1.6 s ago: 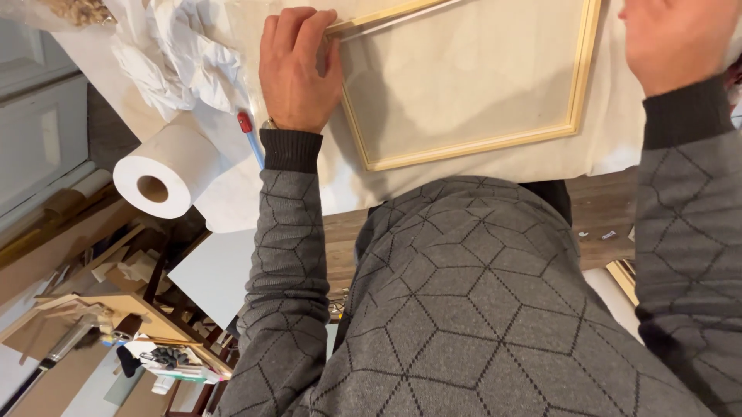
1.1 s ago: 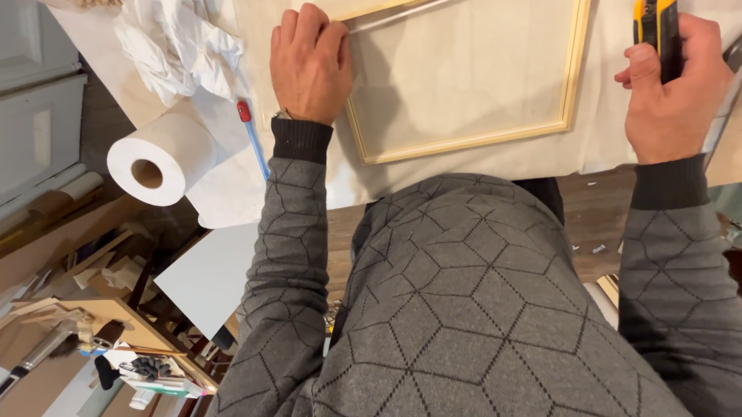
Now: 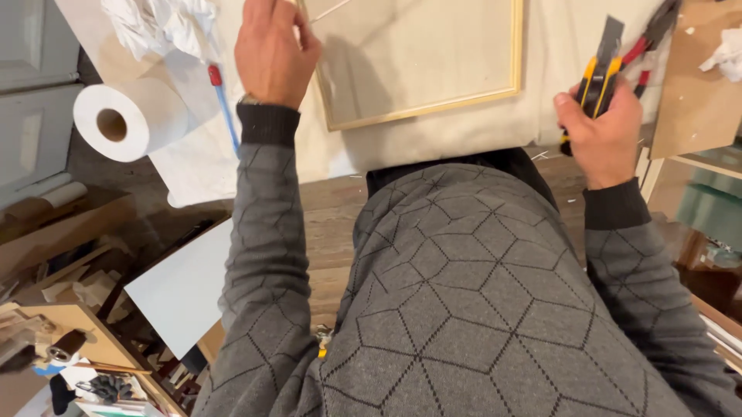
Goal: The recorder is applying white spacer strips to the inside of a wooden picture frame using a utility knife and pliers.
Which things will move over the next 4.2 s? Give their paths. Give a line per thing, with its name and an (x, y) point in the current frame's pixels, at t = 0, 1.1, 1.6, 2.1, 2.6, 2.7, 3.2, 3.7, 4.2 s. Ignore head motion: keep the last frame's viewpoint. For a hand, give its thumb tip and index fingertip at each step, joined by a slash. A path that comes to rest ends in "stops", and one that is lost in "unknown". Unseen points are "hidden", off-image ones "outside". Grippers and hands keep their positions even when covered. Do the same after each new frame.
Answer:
yellow and black utility knife: (596, 86) (654, 71) outside (718, 106) (651, 153) (643, 169) (622, 191) (619, 190) (616, 185)
thin white spacer strip: (332, 10) (580, 76) (554, 92) (607, 107) (561, 153) (533, 175) (448, 175) stops
left hand: (303, 33)/(296, 32) (507, 146)/(498, 133) (445, 175)/(441, 149) (590, 126)/(586, 58) (580, 156)/(597, 139) (587, 169)/(603, 150) (583, 196)/(606, 188) stops
right hand: (566, 99)/(580, 97) (571, 85)/(600, 85) (703, 4)/(726, 22) (619, 108)/(654, 107) (662, 147)/(665, 132) (633, 165)/(633, 147) (602, 181)/(619, 179) (594, 182)/(616, 176) (587, 178)/(611, 174)

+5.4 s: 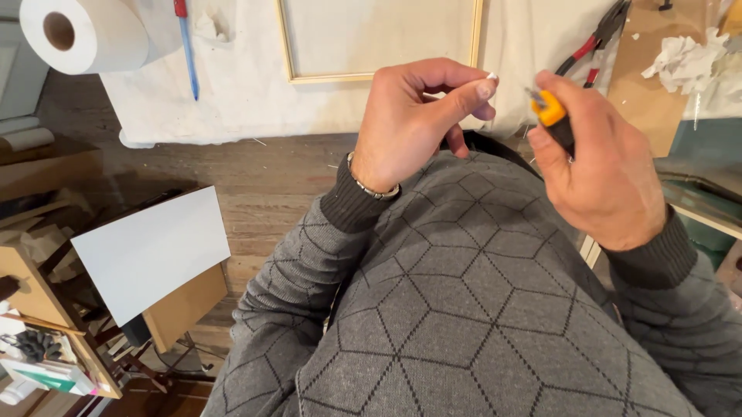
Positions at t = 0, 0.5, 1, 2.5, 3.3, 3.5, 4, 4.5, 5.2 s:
yellow and black utility knife: (554, 118) (513, 116) (495, 120) (553, 139) (609, 172) (614, 193) (628, 198) (539, 195) (520, 223)
thin white spacer strip: (489, 79) (473, 88) (456, 97) (422, 120) (494, 161) (496, 164) (475, 175) (367, 190) (351, 247)
left hand: (485, 87)/(489, 89) (463, 91)/(471, 96) (447, 99)/(456, 100) (456, 117)/(466, 112) (528, 167)/(531, 140) (550, 150)/(560, 139) (355, 169)/(345, 152) (224, 183)/(239, 180) (421, 239)/(436, 206)
right hand: (533, 130)/(551, 74) (505, 143)/(511, 81) (495, 148)/(491, 91) (503, 153)/(533, 127) (558, 171)/(554, 167) (569, 197)/(564, 177) (581, 208)/(572, 201) (499, 201)/(494, 196) (487, 235)/(493, 189)

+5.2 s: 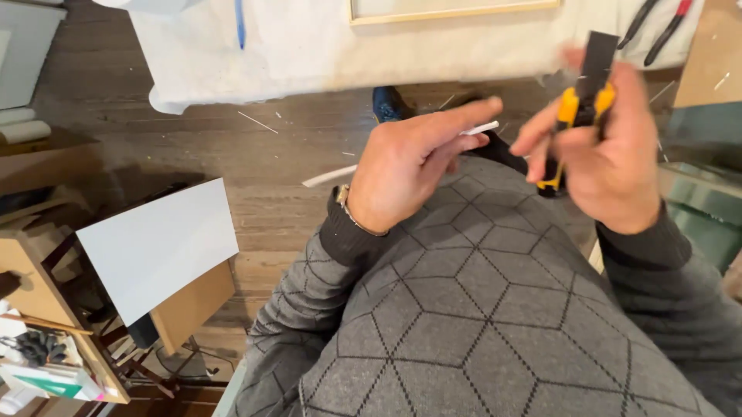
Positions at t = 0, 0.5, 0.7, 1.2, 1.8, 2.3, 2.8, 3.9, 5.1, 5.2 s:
yellow and black utility knife: (580, 116) (562, 148) (567, 145) (570, 150) (574, 149) (574, 144) (584, 137) (578, 120) (578, 132) (582, 130)
thin white spacer strip: (400, 154) (473, 137) (475, 123) (428, 107) (438, 104) (433, 107) (523, 96) (528, 92) (551, 109) (557, 108)
left hand: (474, 142)/(494, 103) (540, 142)/(549, 126) (542, 144)/(558, 124) (544, 149)/(560, 130) (549, 154)/(562, 136) (551, 150)/(564, 129) (518, 102)/(529, 94) (521, 98)/(528, 99) (543, 112)/(552, 105) (547, 114)/(558, 106)
right hand: (543, 133)/(551, 85) (563, 148)/(569, 140) (569, 144)/(579, 135) (565, 150)/(582, 137) (561, 153)/(582, 143) (566, 148)/(586, 142) (556, 149)/(574, 119) (565, 138)/(590, 90) (566, 149)/(592, 102) (566, 149)/(595, 102)

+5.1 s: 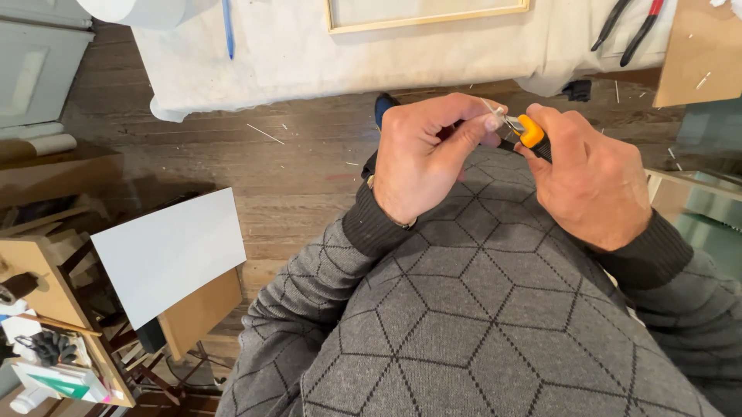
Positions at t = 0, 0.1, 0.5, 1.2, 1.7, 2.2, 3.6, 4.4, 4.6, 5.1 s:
yellow and black utility knife: (531, 133) (534, 131) (600, 127) (612, 80) (649, 40) (659, 40) (523, 128) (519, 125) (517, 129) (519, 144)
thin white spacer strip: (496, 111) (502, 110) (516, 110) (530, 123) (485, 132) (480, 128) (411, 168) (370, 195) (373, 190) (490, 127)
left hand: (488, 115)/(499, 107) (492, 116)/(503, 109) (511, 117)/(523, 102) (521, 127)/(531, 123) (450, 152)/(452, 158) (375, 180)/(375, 186) (483, 127)/(489, 118) (487, 131)/(488, 122) (489, 133)/(488, 123) (487, 137)/(497, 114)
right hand: (524, 151)/(538, 104) (524, 150)/(541, 104) (557, 136)/(598, 105) (567, 110)/(571, 103) (573, 86)/(602, 67) (599, 77)/(637, 58) (519, 132)/(523, 135) (515, 133)/(525, 138) (514, 137)/(523, 140) (519, 152)/(527, 151)

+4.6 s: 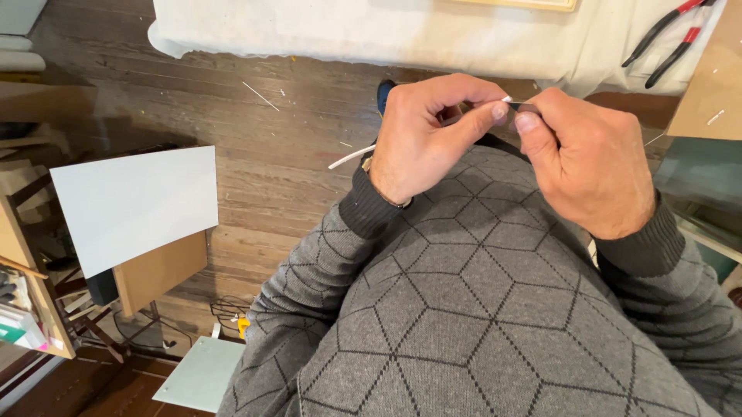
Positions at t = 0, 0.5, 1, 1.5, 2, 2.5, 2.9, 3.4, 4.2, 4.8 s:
yellow and black utility knife: (526, 109) (525, 125) (565, 137) (586, 136) (627, 178) (680, 100) outside (574, 70) (584, 64) hidden
thin white spacer strip: (370, 149) (501, 102) (378, 154) (447, 83) (277, 44) (346, 52) (357, 37) outside outside outside
left hand: (499, 107)/(500, 97) (495, 111)/(510, 89) (509, 116)/(520, 85) (428, 64)/(429, 44) (178, 19)/(171, 7) (287, 25)/(276, 7) outside outside outside outside
right hand: (522, 116)/(530, 121) (523, 132)/(531, 133) (524, 115)/(523, 105) (554, 110)/(553, 113) (603, 144)/(601, 147) (647, 102)/(655, 95) (708, 82)/(724, 85) (562, 87)/(579, 86) (562, 65)/(587, 70) outside

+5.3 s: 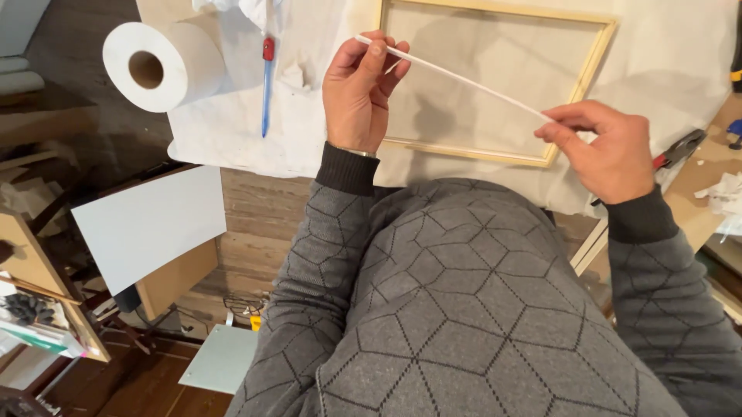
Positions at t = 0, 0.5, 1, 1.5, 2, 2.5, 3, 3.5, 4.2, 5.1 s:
thin white spacer strip: (461, 79) (486, 30) (465, 22) (471, 18) (488, 17) (500, 15) (498, 14) (444, 143) (444, 143) (453, 137)
left hand: (374, 47)/(379, 37) (350, 17)/outside (361, 12)/outside outside (371, 5)/outside (371, 7)/outside (370, 9)/outside (364, 69)/(366, 58) (382, 140)/(381, 133) (409, 136)/(407, 133)
right hand: (548, 126)/(549, 114) (577, 91)/(577, 79) (565, 80)/(568, 73) (559, 77)/(559, 68) (592, 59)/(603, 47) (600, 59)/(613, 57) (603, 53)/(612, 52) (532, 143)/(541, 144) (511, 148)/(523, 150) (504, 144)/(515, 141)

